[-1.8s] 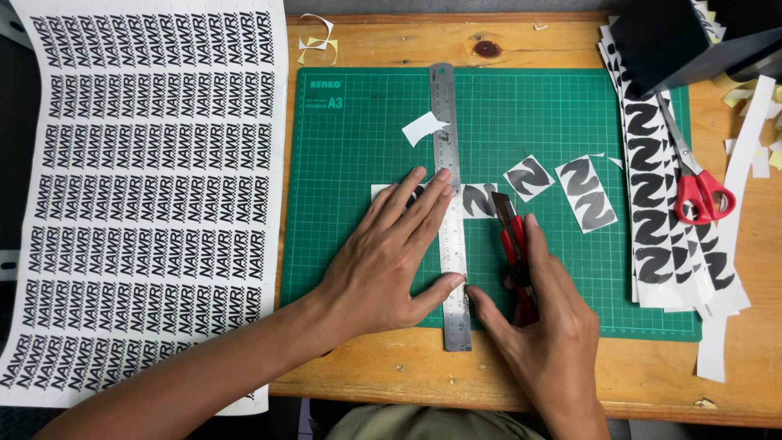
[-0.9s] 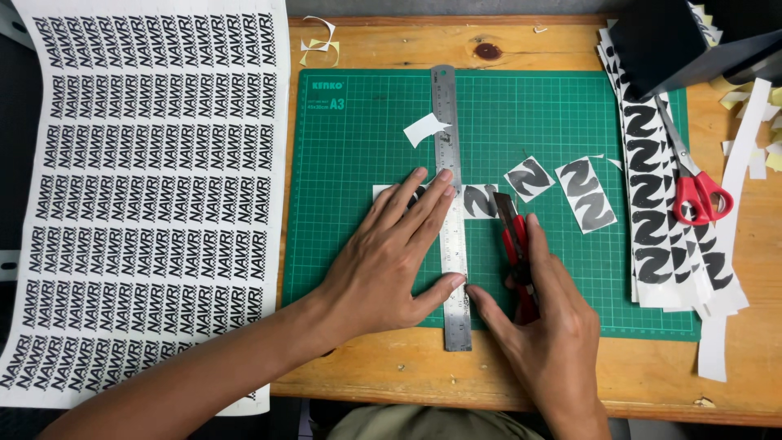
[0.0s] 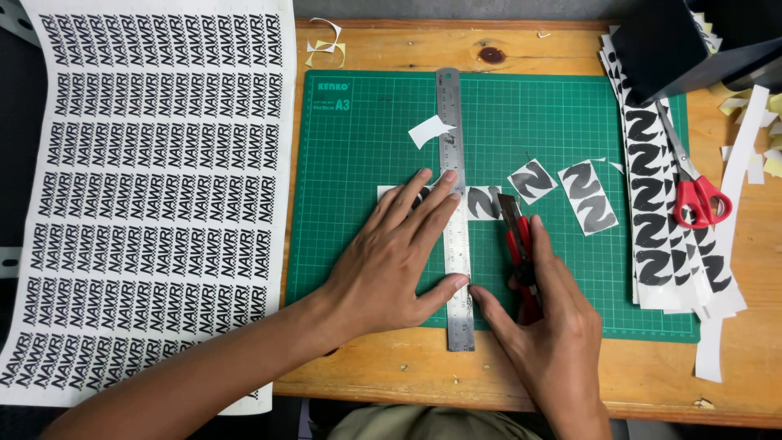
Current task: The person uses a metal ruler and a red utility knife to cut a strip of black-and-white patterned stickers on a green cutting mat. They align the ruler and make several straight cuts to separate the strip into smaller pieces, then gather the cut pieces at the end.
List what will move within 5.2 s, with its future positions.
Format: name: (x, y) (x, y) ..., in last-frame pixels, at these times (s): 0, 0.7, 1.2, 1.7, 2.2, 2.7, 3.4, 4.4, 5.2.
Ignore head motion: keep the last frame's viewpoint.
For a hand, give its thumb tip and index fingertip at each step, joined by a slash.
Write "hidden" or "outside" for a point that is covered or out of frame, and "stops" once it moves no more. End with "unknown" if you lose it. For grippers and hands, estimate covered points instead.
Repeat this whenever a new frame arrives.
red utility knife: (522, 258) (523, 258) (522, 258) (494, 249) (472, 244) (465, 249) (481, 284) (481, 246) (470, 247)
left hand: (467, 279)/(460, 195) (467, 279)/(460, 194) (467, 278)/(460, 195) (465, 275)/(456, 202) (459, 277)/(453, 201) (461, 274)/(451, 204) (461, 275)/(452, 204) (450, 279)/(453, 204) (450, 278)/(452, 207)
right hand: (476, 290)/(538, 219) (476, 291)/(540, 219) (476, 291)/(538, 219) (487, 270)/(504, 211) (468, 256)/(487, 198) (465, 268)/(478, 209) (473, 307)/(486, 246) (476, 255)/(487, 206) (466, 262)/(478, 207)

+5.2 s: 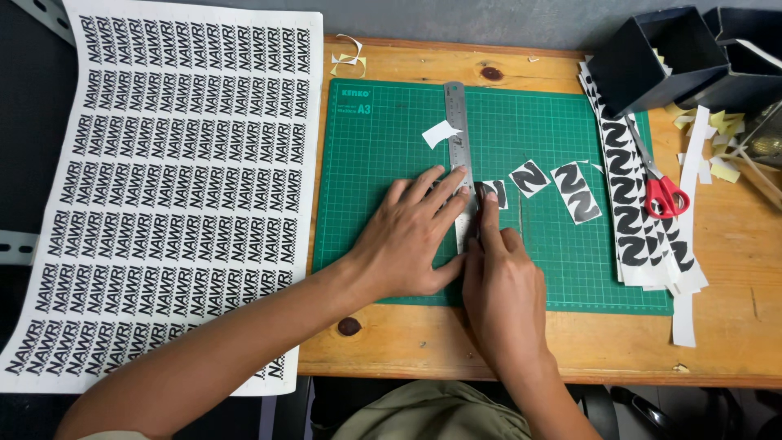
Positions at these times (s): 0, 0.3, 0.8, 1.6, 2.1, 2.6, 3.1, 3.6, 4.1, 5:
red utility knife: (480, 233) (481, 234) (522, 219) (518, 217) (497, 225) (490, 225) (485, 222) (506, 199) (542, 217) (536, 232)
black-and-white sticker strip: hidden hidden (434, 192) (439, 194) (438, 195) (438, 195) (436, 194) (438, 196) (456, 195) (462, 190)
square N sticker: (528, 178) (528, 178) (528, 178) (528, 178) (528, 178) (528, 178) (528, 178) (528, 178) (568, 181) (564, 180)
square N sticker: hidden hidden (490, 194) (490, 194) (497, 188) (496, 189) (493, 175) (494, 173) (540, 168) (532, 169)
double N sticker: (575, 192) (575, 192) (575, 192) (575, 192) (575, 192) (575, 192) (575, 192) (575, 192) (598, 193) (595, 190)
left hand: (464, 260)/(466, 196) (469, 260)/(466, 195) (476, 258)/(470, 192) (477, 277)/(466, 194) (478, 278)/(466, 194) (477, 279)/(465, 194) (473, 279)/(464, 195) (479, 278)/(466, 192) stops
right hand: (477, 247)/(487, 198) (482, 243)/(486, 196) (509, 231)/(540, 172) (511, 230)/(526, 180) (495, 239)/(503, 191) (489, 240)/(498, 192) (484, 238)/(494, 191) (494, 211)/(514, 147) (532, 231)/(567, 176) (531, 250)/(553, 202)

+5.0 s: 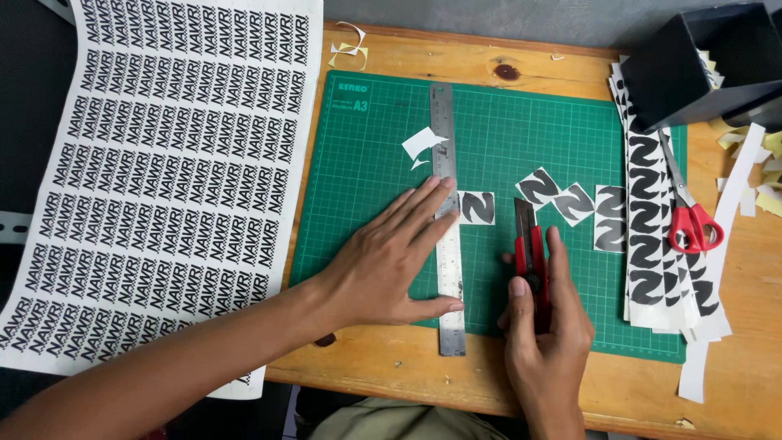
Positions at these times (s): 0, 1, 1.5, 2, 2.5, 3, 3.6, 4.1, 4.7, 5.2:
red utility knife: (532, 263) (531, 261) (530, 259) (530, 261) (528, 260) (530, 264) (529, 265) (528, 265) (528, 264) (495, 252)
right hand: (522, 283)/(554, 230) (521, 283)/(555, 232) (521, 283)/(558, 232) (520, 281)/(558, 231) (518, 281)/(555, 230) (512, 282)/(550, 238) (513, 283)/(552, 236) (512, 283)/(553, 236) (512, 282)/(551, 235) (482, 267)/(504, 214)

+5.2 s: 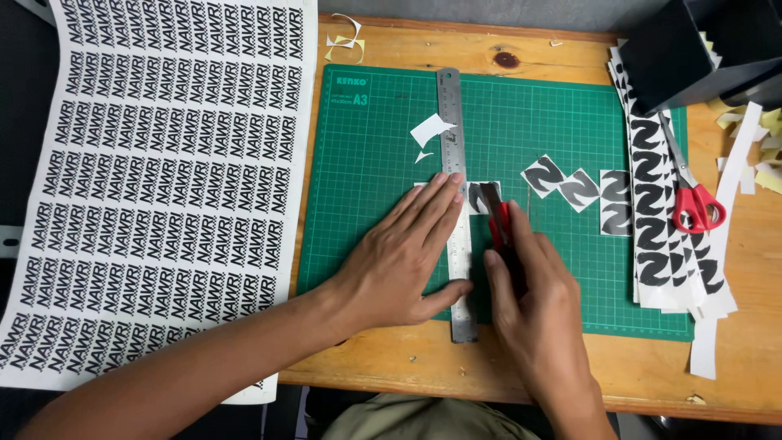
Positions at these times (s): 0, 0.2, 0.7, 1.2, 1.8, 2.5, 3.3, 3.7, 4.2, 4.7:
red utility knife: (505, 241) (488, 231) (474, 232) (472, 241) (497, 281) (478, 234) (497, 224) (506, 225) (487, 234) (485, 235)
black-and-white sticker strip: (458, 198) (457, 198) (454, 198) (453, 198) (452, 199) (451, 198) (439, 201) stops
left hand: (475, 284)/(467, 194) (471, 282)/(464, 196) (466, 283)/(462, 197) (464, 282)/(461, 197) (471, 287)/(462, 197) (468, 287)/(460, 197) (473, 292)/(460, 207) (474, 293)/(459, 206) (471, 291)/(458, 206) (469, 299)/(452, 208)
right hand: (492, 257)/(511, 202) (481, 249)/(495, 193) (472, 243)/(485, 193) (475, 263)/(485, 204) (487, 300)/(493, 242) (471, 241)/(484, 191) (480, 239)/(529, 162) (496, 239)/(510, 186) (481, 243)/(491, 192) (486, 254)/(492, 204)

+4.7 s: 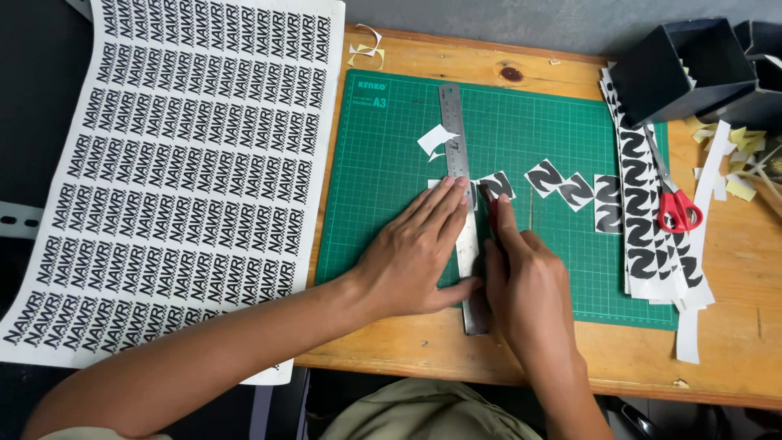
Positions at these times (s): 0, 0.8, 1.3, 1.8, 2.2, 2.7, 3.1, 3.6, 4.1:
metal ruler: (462, 208) (471, 214) (441, 203) (439, 195) stops
red utility knife: (494, 230) (535, 199) (525, 209) (512, 206) (495, 211) stops
white paper scrap: (435, 139) (435, 139) (423, 134) stops
left hand: (480, 286)/(466, 201) (484, 292)/(477, 209) (444, 272)/(444, 196) (450, 279)/(445, 189) stops
right hand: (494, 247)/(500, 202) (517, 212)/(553, 162) (510, 223)/(536, 179) (499, 225)/(524, 176) (482, 230)/(517, 168) stops

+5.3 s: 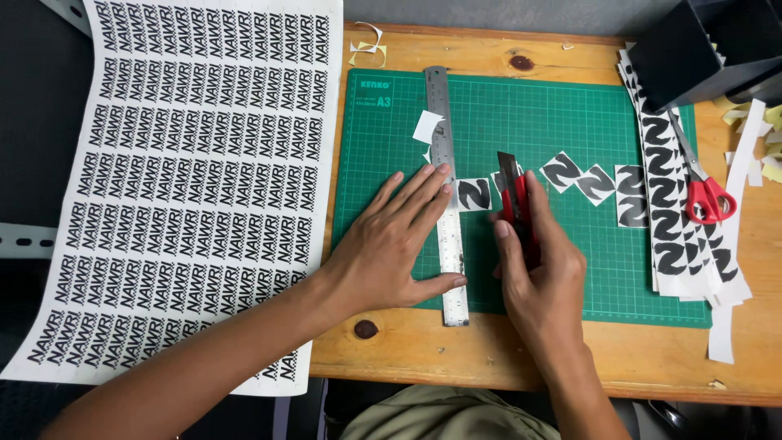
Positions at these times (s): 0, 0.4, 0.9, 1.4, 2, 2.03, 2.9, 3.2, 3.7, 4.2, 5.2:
red utility knife: (517, 209) (513, 212) (480, 230) (468, 223) (466, 248) (467, 250) (466, 225) (472, 249) (499, 220) (598, 200) (549, 252)
black-and-white sticker strip: (470, 194) (470, 194) (469, 194) (470, 192) (467, 196) (468, 197) (472, 195) (472, 194) (479, 195) (534, 183) (539, 174)
square N sticker: (595, 185) (595, 185) (595, 185) (595, 185) (595, 185) (595, 185) (595, 185) (595, 185) (595, 185) (631, 172) hidden
square N sticker: (561, 172) (561, 172) (561, 172) (561, 172) (561, 172) (561, 172) (561, 172) (561, 172) (561, 172) (598, 166) hidden
square N sticker: (502, 182) (502, 182) (502, 182) (502, 182) (502, 182) (502, 182) (502, 182) (502, 182) (502, 182) (565, 176) hidden
double N sticker: (631, 196) (631, 196) (631, 196) (631, 196) (631, 196) (631, 196) (631, 196) (631, 196) (631, 196) (612, 188) (576, 172)
white paper scrap: (428, 127) (428, 127) (428, 127) (428, 127) (428, 127) (428, 127) (428, 127) (428, 127) (414, 129) (410, 125) (420, 120)
left hand: (466, 281)/(453, 191) (467, 278)/(454, 188) (462, 274)/(455, 189) (459, 278)/(452, 187) (460, 275)/(449, 194) (460, 276)/(449, 195) (459, 278)/(449, 193) (463, 278)/(450, 191) (453, 286)/(435, 196) (447, 210)/(449, 186) (533, 164)/(539, 120)
right hand: (502, 227)/(529, 175) (499, 229)/(524, 176) (476, 249)/(490, 193) (467, 235)/(478, 185) (466, 271)/(478, 212) (466, 275)/(479, 215) (469, 237)/(472, 187) (467, 270)/(474, 211) (499, 249)/(495, 205) (594, 221)/(601, 181) (612, 215)/(603, 161)

